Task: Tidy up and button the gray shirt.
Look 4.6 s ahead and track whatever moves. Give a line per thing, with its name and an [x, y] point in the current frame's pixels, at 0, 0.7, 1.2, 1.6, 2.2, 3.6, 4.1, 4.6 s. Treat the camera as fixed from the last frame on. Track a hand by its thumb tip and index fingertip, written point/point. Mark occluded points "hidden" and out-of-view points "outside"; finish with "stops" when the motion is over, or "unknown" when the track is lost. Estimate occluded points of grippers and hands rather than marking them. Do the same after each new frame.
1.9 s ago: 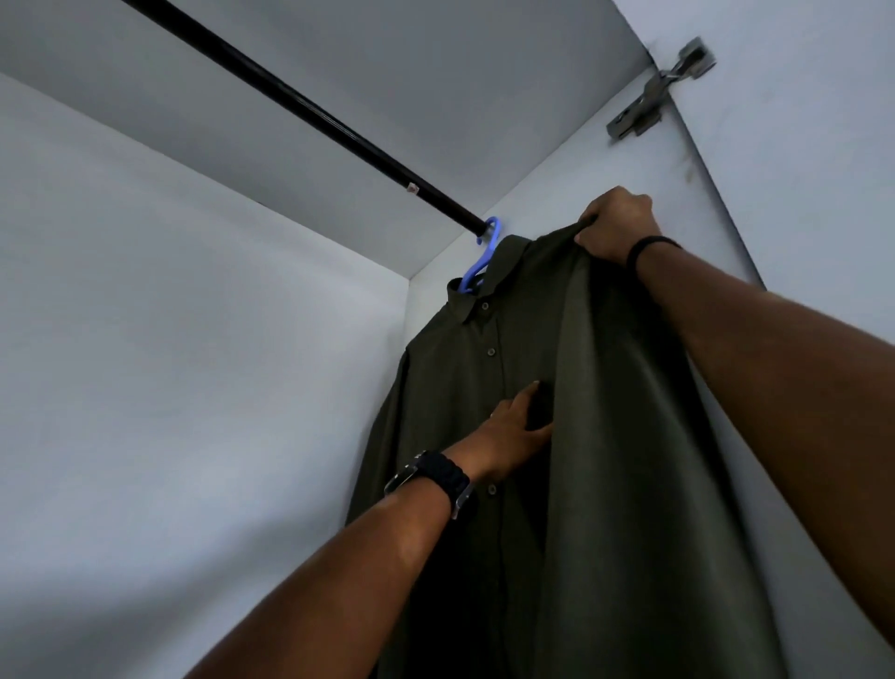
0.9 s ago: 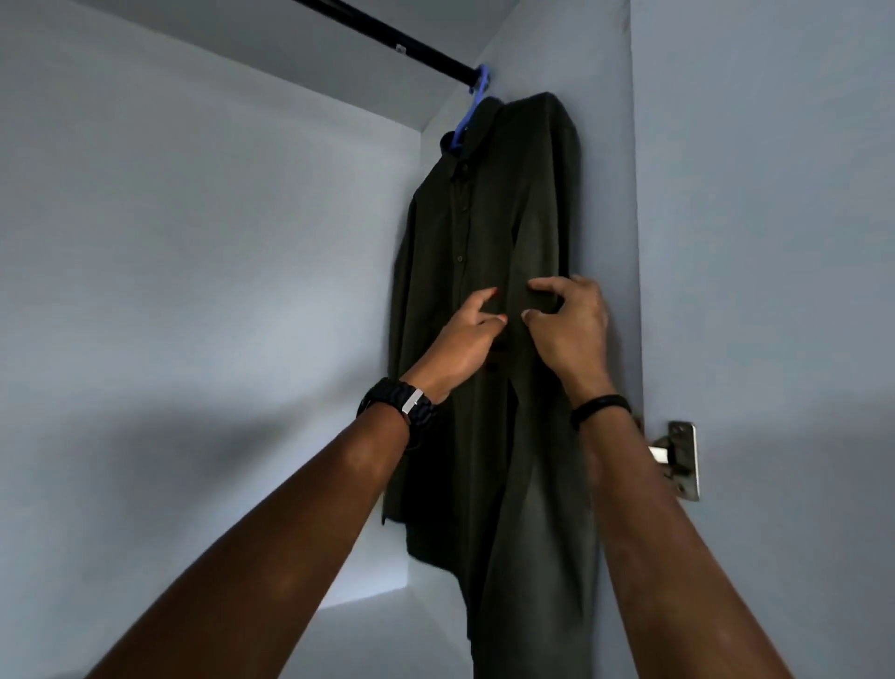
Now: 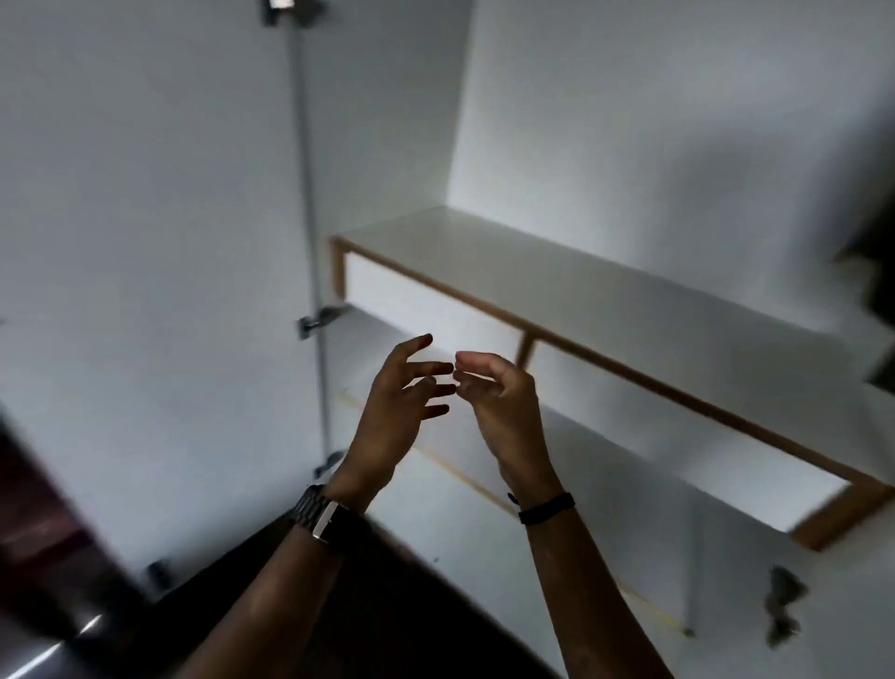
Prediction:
left hand: [429, 380]/[433, 339] outside unknown
right hand: [463, 384]/[451, 358] outside unknown

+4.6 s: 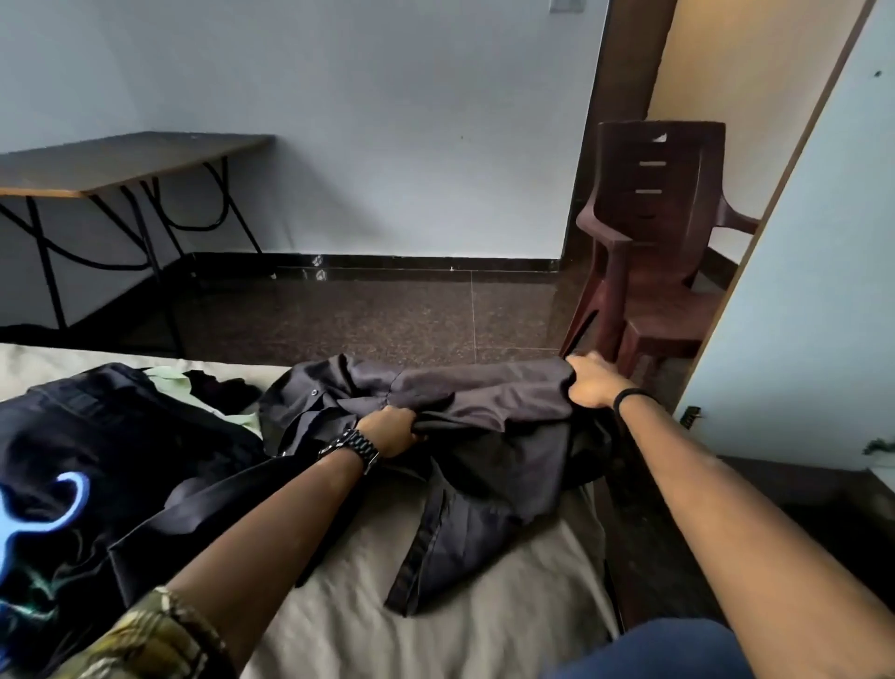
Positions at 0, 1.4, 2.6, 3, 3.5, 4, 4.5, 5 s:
gray button-up shirt: [468, 441] [453, 483] [449, 510] [432, 504] [437, 435] [490, 297] [539, 140] [548, 60]
left hand: [425, 435]/[412, 424] [335, 434]/[339, 428] [385, 425]/[386, 416] [380, 416]/[380, 404] [403, 273]/[414, 253] [458, 68]/[503, 44] outside outside
right hand: [583, 385]/[569, 371] [416, 464]/[395, 460] [439, 447]/[425, 456] [425, 418]/[405, 388] [436, 313]/[455, 316] [584, 86]/[585, 81] outside outside

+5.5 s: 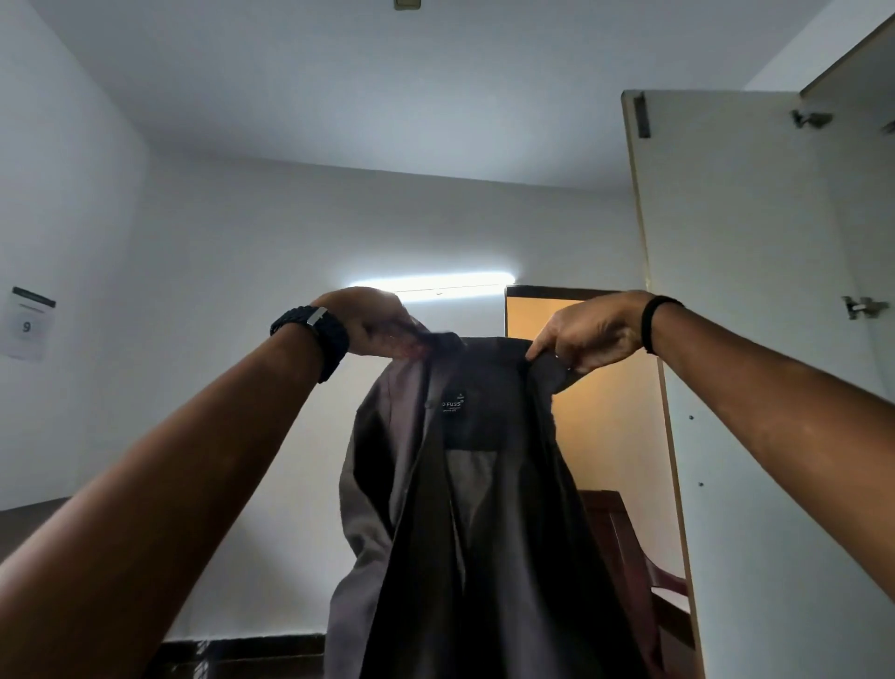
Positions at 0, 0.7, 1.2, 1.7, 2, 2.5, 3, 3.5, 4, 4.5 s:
gray button-up shirt: [475, 525] [480, 482] [516, 471] [513, 461] [526, 453] [493, 316] outside outside outside outside
left hand: [412, 335]/[427, 342] [427, 305]/[402, 293] [442, 295]/[419, 278] [458, 255]/[416, 240] [453, 195]/[468, 211] outside [386, 674]/outside outside outside outside
right hand: [562, 370]/[528, 376] [545, 314]/[572, 301] [569, 290]/[576, 274] [552, 257]/[575, 251] [557, 205]/[556, 195] outside outside/[420, 676] outside outside outside

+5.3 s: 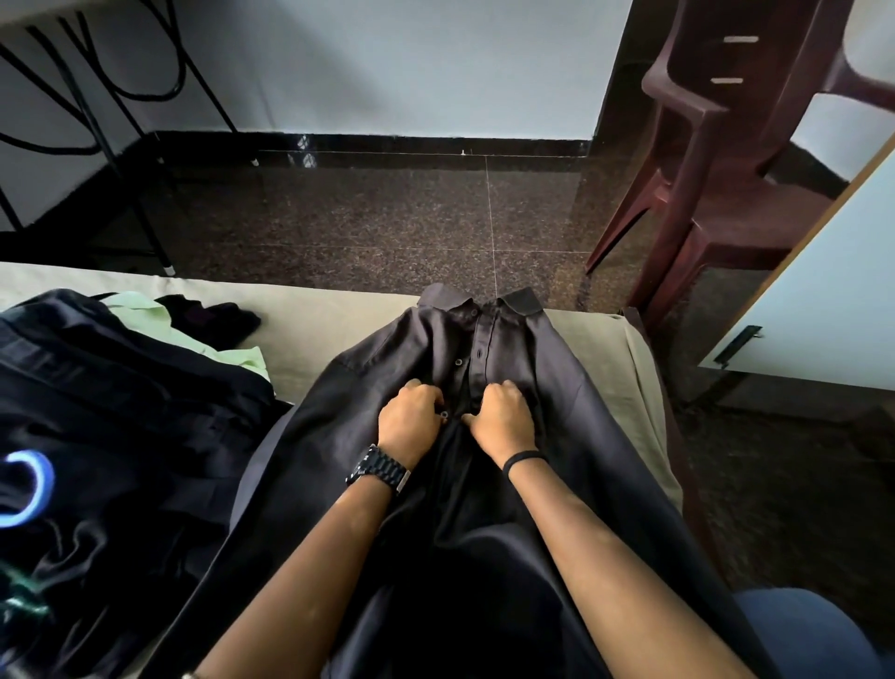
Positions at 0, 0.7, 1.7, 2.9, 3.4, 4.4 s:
gray button-up shirt: [461, 497] [463, 501] [454, 507] [447, 502] [450, 501] [457, 524]
left hand: [440, 410]/[440, 404] [456, 412]/[457, 412] [453, 419]/[453, 420] [455, 408]/[464, 419] [454, 415]/[459, 413] [427, 469]/[439, 458]
right hand: [464, 413]/[484, 403] [469, 409]/[491, 403] [481, 412]/[479, 417] [458, 420]/[460, 419] [463, 416]/[464, 416] [471, 472]/[490, 466]

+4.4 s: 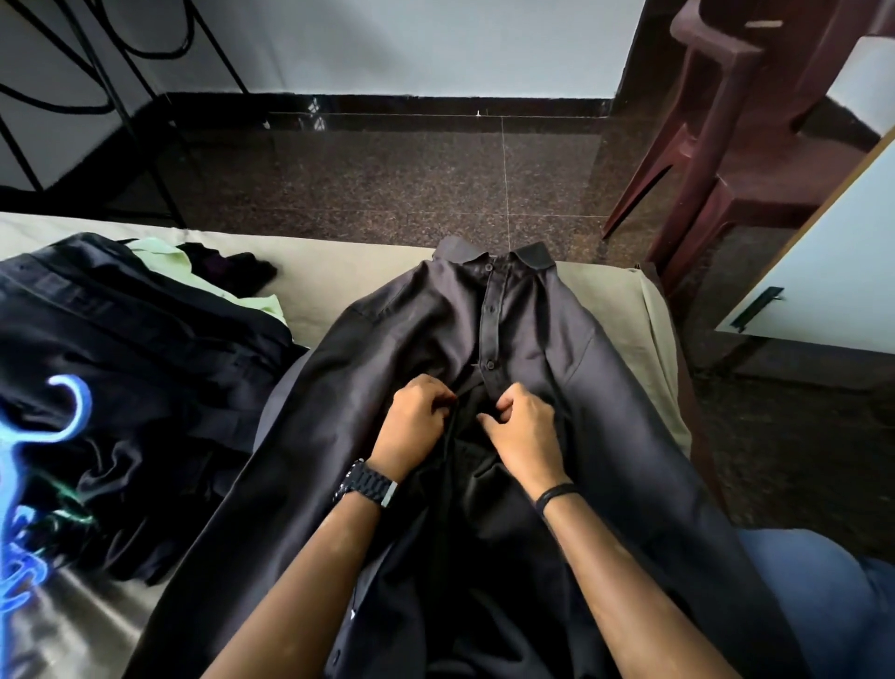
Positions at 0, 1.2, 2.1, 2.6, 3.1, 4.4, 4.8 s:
left hand: [440, 411]/[451, 401] [465, 394]/[480, 385] [479, 408]/[471, 391] [482, 409]/[468, 393] [476, 404]/[464, 393] [477, 395]/[450, 391] [485, 396]/[455, 384]
right hand: [482, 414]/[501, 408] [505, 398]/[506, 378] [499, 399]/[509, 386] [488, 406]/[492, 392] [491, 408]/[486, 387] [489, 400]/[509, 388] [507, 395]/[516, 384]

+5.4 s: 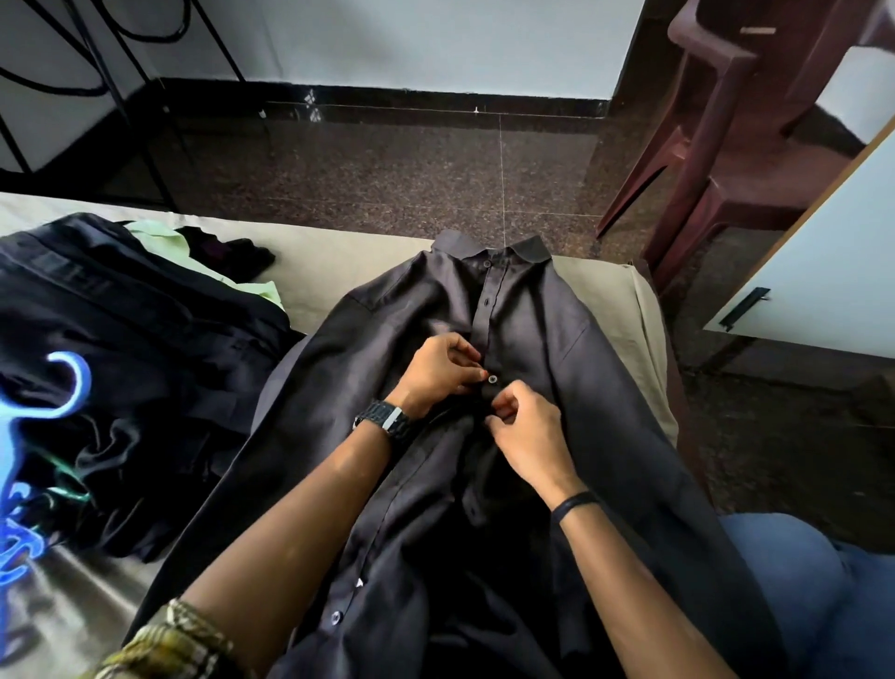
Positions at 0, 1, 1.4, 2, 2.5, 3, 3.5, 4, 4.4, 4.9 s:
gray button-up shirt: [468, 455] [472, 471] [476, 473] [481, 481] [476, 488] [481, 495] [481, 512] [489, 504] [493, 503] [480, 499]
left hand: [483, 376]/[476, 363] [462, 421]/[457, 411] [473, 419]/[484, 420] [466, 431]/[475, 426] [488, 465]/[476, 449] [490, 459]/[473, 450] [486, 460]/[465, 456] [501, 448]/[473, 447] [493, 452]/[473, 437] [469, 496]/[467, 484]
right hand: [491, 417]/[494, 409] [509, 445]/[499, 435] [495, 431]/[494, 416] [529, 418]/[525, 403] [492, 455]/[494, 436] [500, 453]/[508, 441] [494, 463]/[502, 444] [500, 461]/[519, 440] [510, 453]/[528, 432] [495, 530]/[514, 505]

